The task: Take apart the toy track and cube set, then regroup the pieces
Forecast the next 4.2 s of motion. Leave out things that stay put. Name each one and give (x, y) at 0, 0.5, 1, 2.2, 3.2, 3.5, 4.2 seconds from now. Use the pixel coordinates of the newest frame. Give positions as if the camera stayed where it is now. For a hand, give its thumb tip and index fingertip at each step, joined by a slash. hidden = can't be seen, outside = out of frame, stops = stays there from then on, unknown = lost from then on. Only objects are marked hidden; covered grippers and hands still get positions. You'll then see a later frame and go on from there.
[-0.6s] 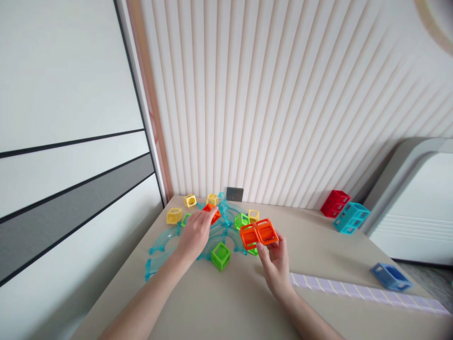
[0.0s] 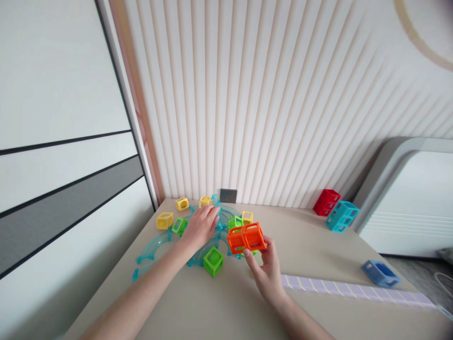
orange cube: (238, 240) (219, 259) (163, 249) (175, 246) stops
orange cube: (255, 237) (240, 256) (236, 207) (229, 205) stops
periwinkle blue cube: (381, 274) (381, 274) (381, 274) hidden (248, 205) stops
teal cube: (336, 223) (336, 223) (336, 223) (336, 223) (336, 223) (333, 223) (229, 245)
teal cube: (342, 216) (342, 216) (342, 216) (342, 216) (342, 216) (339, 215) (245, 237)
teal cube: (348, 209) (348, 209) (348, 209) (348, 209) (348, 209) (346, 208) (262, 229)
left hand: (216, 218)/(221, 211) (222, 271)/(226, 244) (166, 254)/(169, 234) (182, 252)/(184, 234) (231, 282)/(234, 287) (234, 284)/(236, 290) (226, 262)/(219, 233)
right hand: (246, 248)/(253, 239) (237, 273)/(238, 261) (238, 216)/(237, 212) unknown

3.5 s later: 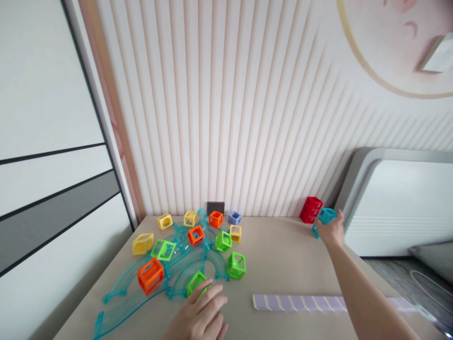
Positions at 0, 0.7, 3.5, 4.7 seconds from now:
teal cube: (318, 231) (213, 269) (168, 314) (168, 314)
teal cube: (323, 223) (230, 259) (179, 219) (169, 217)
teal cube: (328, 215) (248, 248) (214, 331) hidden
red cube: (307, 217) (307, 217) (307, 217) (293, 208)
red cube: (311, 211) (311, 211) (311, 211) (300, 201)
red cube: (314, 202) (314, 202) (314, 202) (306, 195)
left hand: (220, 316)/(222, 324) (210, 290)/(202, 255) (178, 224)/(181, 219) (194, 202)/(194, 201)
right hand: (316, 214)/(339, 210) (238, 257)/(250, 238) (211, 337)/(204, 320) (293, 194)/(298, 197)

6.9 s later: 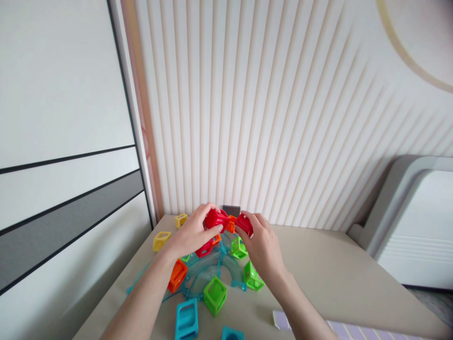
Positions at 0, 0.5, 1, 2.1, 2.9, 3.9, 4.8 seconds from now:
red cube: (215, 219) (200, 223) (199, 229) hidden hidden hidden hidden
red cube: (244, 225) (227, 257) (230, 269) stops
lilac snake twist puzzle: (357, 332) (357, 332) (357, 332) (305, 223) (292, 233) (274, 231) (251, 226)
left hand: (219, 224)/(221, 214) (194, 224)/(202, 212) (198, 228)/(204, 219) (221, 228)/(225, 223) (228, 232)/(232, 227) (240, 223)/(241, 214) (247, 222)/(241, 218)
right hand: (238, 226)/(238, 214) (230, 264)/(221, 255) (239, 280)/(229, 260) (249, 225)/(238, 209) (267, 231)/(265, 230) (258, 233)/(254, 222) (248, 235)/(250, 243)

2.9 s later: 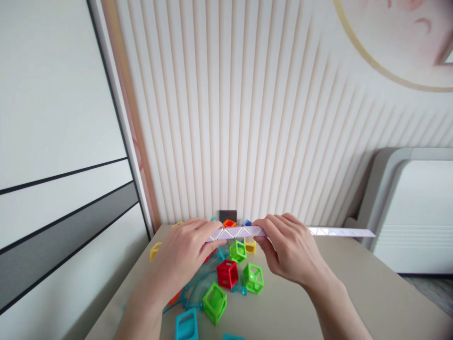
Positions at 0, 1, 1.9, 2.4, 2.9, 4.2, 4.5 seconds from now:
lilac snake twist puzzle: (276, 231) (259, 231) (238, 229) (246, 228) (241, 228) stops
left hand: (219, 236)/(224, 231) (229, 227)/(231, 217) (236, 225)/(231, 221) (236, 222)/(232, 232) (229, 219)/(226, 227) (237, 224)/(240, 222) (230, 230)/(235, 228)
right hand: (256, 232)/(255, 231) (248, 235)/(245, 224) (239, 237)/(242, 245) (241, 230)/(243, 224) (239, 238)/(236, 240) (247, 229)/(240, 209) (245, 236)/(236, 213)

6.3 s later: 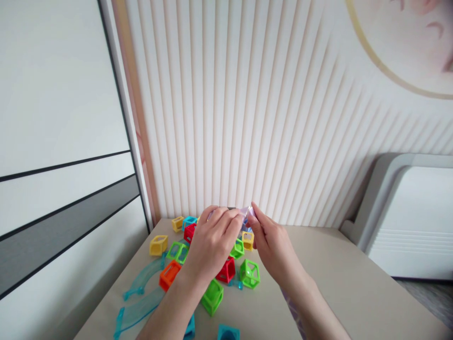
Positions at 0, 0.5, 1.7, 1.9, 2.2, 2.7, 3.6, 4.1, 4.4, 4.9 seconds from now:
lilac snake twist puzzle: (246, 213) (238, 224) (231, 220) (228, 220) (228, 220) (233, 221) (225, 200) (234, 203) (234, 212) (244, 220)
left hand: (235, 222)/(245, 219) (227, 226)/(233, 211) (214, 218)/(223, 199) (213, 216)/(223, 210) (214, 216)/(225, 210) (222, 219)/(229, 204) (215, 203)/(201, 186) (229, 216)/(230, 215) (230, 219)/(230, 220) (240, 230)/(237, 227)
right hand: (251, 216)/(248, 204) (246, 227)/(237, 216) (238, 231)/(236, 231) (236, 234)/(235, 239) (233, 235)/(234, 247) (244, 222)/(240, 247) (239, 213)/(239, 231) (245, 211)/(237, 227) (245, 214)/(245, 203) (258, 205)/(253, 224)

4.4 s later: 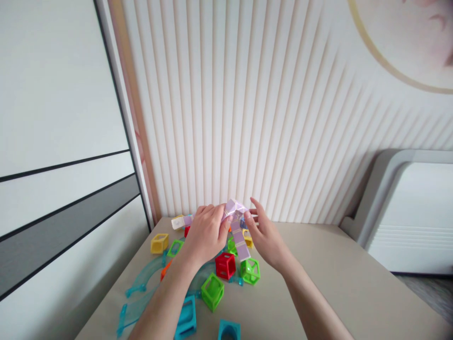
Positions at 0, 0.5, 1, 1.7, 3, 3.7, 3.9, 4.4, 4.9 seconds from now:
lilac snake twist puzzle: (234, 210) (244, 218) (242, 218) (241, 220) (242, 214) (248, 219) (251, 214) (255, 204) (217, 211)
left hand: (230, 216)/(230, 218) (240, 228)/(238, 224) (233, 222)/(228, 233) (237, 224)/(240, 220) (233, 209)/(233, 214) (244, 233)/(246, 218) (241, 225)/(245, 219) (232, 212)/(228, 238) (199, 204)/(200, 217)
right hand: (245, 212)/(245, 201) (258, 202)/(253, 221) (252, 213)/(250, 210) (249, 208)/(251, 237) (238, 214)/(248, 197) (255, 205)/(252, 199) (248, 213)/(251, 212) (239, 224)/(234, 221) (230, 229)/(227, 208)

